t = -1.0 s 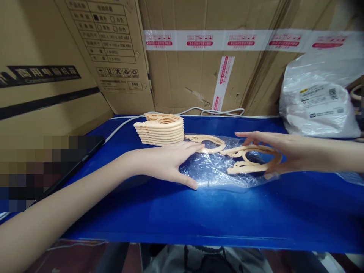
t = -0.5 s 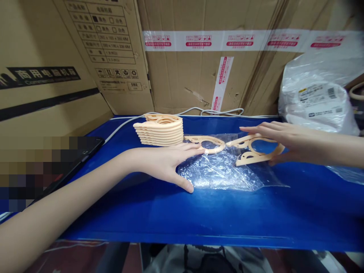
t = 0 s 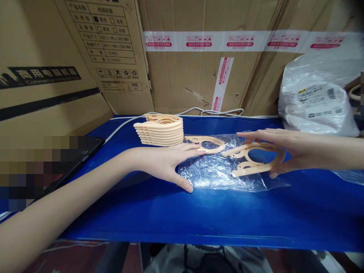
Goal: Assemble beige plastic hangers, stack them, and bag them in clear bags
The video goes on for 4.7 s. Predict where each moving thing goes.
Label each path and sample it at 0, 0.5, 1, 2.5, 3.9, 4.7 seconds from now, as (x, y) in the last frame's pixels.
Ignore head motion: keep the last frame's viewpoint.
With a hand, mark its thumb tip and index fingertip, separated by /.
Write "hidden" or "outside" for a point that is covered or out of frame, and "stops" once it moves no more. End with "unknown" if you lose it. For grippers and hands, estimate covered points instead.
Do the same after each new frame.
clear plastic bag: (229, 164) (229, 163) (225, 163) (222, 158) stops
beige folding hanger: (256, 159) (260, 156) (223, 166) (210, 168) (214, 168) (211, 168)
left hand: (195, 193)/(209, 150) (199, 188)/(204, 149) (205, 183)/(206, 149) stops
right hand: (270, 169)/(244, 137) (278, 160)/(250, 132) (250, 173)/(226, 140) (231, 171)/(217, 144) (228, 166)/(217, 142) (237, 176)/(218, 137)

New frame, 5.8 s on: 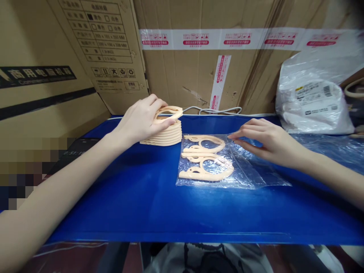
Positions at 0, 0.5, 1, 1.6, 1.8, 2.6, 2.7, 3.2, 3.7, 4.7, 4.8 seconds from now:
beige folding hanger: (162, 114) (199, 148) (203, 154) (212, 148) (214, 148) (238, 145) (253, 131) (272, 140) (259, 143) (214, 147) (214, 147)
left hand: (176, 120)/(170, 111) (211, 170)/(200, 135) (215, 184)/(209, 139) (206, 172)/(209, 125) (206, 170)/(211, 127) (220, 182)/(221, 122) (214, 176)/(212, 128) (207, 171)/(206, 148) (209, 174)/(209, 151) (182, 151)/(185, 154) (181, 151)/(183, 155)
right hand: (238, 145)/(228, 142) (241, 177)/(216, 159) (235, 175)/(212, 156) (235, 157)/(231, 155) (236, 155)/(229, 149) (244, 163)/(237, 132) (254, 146)/(247, 121) (271, 135)/(259, 125) (266, 152)/(246, 126) (230, 153)/(225, 120) (231, 153)/(224, 121)

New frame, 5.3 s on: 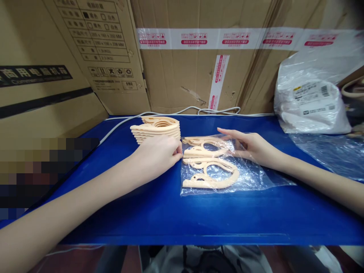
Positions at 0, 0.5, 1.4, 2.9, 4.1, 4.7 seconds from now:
beige folding hanger: (157, 124) (157, 124) (157, 124) (159, 123) (206, 156) (212, 155)
left hand: (178, 153)/(177, 158) (179, 155)/(181, 152) (179, 154)/(180, 153) (168, 134)/(164, 116) (216, 182)/(212, 140) (208, 183)/(211, 131)
right hand: (225, 152)/(217, 128) (226, 150)/(217, 128) (228, 150)/(217, 129) (236, 140)/(228, 130) (228, 159)/(222, 154) (232, 156)/(224, 142)

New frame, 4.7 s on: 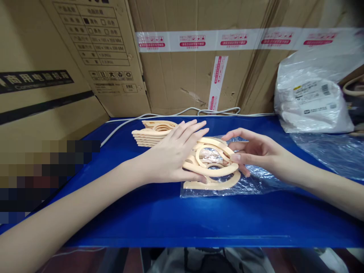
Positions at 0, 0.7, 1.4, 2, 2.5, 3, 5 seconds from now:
beige folding hanger: (210, 157) (218, 157) (279, 126) (249, 159) (242, 169) (226, 170) hidden
left hand: (208, 184)/(210, 132) (212, 175)/(211, 138) (202, 197)/(208, 141) (198, 193)/(204, 145) (189, 183)/(201, 146) (188, 184)/(201, 146) unknown
right hand: (231, 158)/(222, 144) (227, 178)/(218, 143) (282, 131)/(265, 106) (253, 149)/(242, 136) (261, 160)/(237, 143) (249, 172)/(224, 139) unknown

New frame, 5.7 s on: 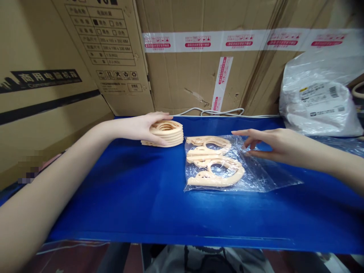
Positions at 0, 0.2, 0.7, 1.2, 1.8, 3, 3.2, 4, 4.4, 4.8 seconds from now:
beige folding hanger: (162, 126) (162, 126) (163, 124) (215, 147) (222, 156) (227, 161) (230, 164) (258, 130) (276, 148) (237, 157)
left hand: (168, 144)/(172, 117) (164, 138)/(167, 117) (165, 136)/(168, 113) (211, 167)/(214, 129) (216, 179)/(222, 134) (223, 182)/(226, 136) (227, 188)/(228, 133) (210, 183)/(209, 130) (209, 183)/(217, 140) (208, 183)/(215, 143)
right hand: (246, 153)/(231, 133) (246, 151)/(231, 134) (247, 148)/(233, 133) (247, 154)/(248, 147) (244, 157)/(261, 153) (235, 182)/(226, 143) (232, 185)/(222, 148) (257, 143)/(248, 116) (271, 142)/(262, 123) (252, 165)/(231, 129)

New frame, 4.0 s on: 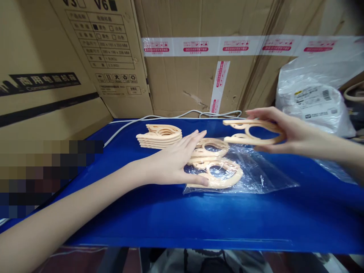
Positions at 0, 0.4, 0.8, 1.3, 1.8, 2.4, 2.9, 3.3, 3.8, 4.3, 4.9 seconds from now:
clear plastic bag: (232, 168) (233, 167) (227, 165) (227, 166) (226, 166) (228, 165) (231, 165) (233, 164) (220, 162) (214, 158) (211, 161)
beige folding hanger: (255, 132) (273, 149) (236, 158) (220, 160) (214, 162) (212, 161) (214, 160) (214, 160) (212, 160) stops
left hand: (209, 185)/(208, 132) (208, 185)/(215, 142) (207, 185)/(213, 145) (209, 184)/(213, 145) (210, 182)/(214, 147) (213, 182)/(218, 152) (242, 190)/(244, 161) (252, 181)/(254, 138) (240, 172)/(252, 153) (257, 195)/(242, 189) (229, 189)/(234, 185)
right hand: (254, 145)/(246, 119) (268, 144)/(259, 125) (249, 167)/(229, 132) (244, 167)/(226, 137) (241, 165)/(225, 142) (241, 156)/(229, 137) (248, 147)/(234, 137) (243, 141)/(240, 139) (233, 168)/(218, 153) (230, 168)/(211, 149) (230, 162)/(213, 146)

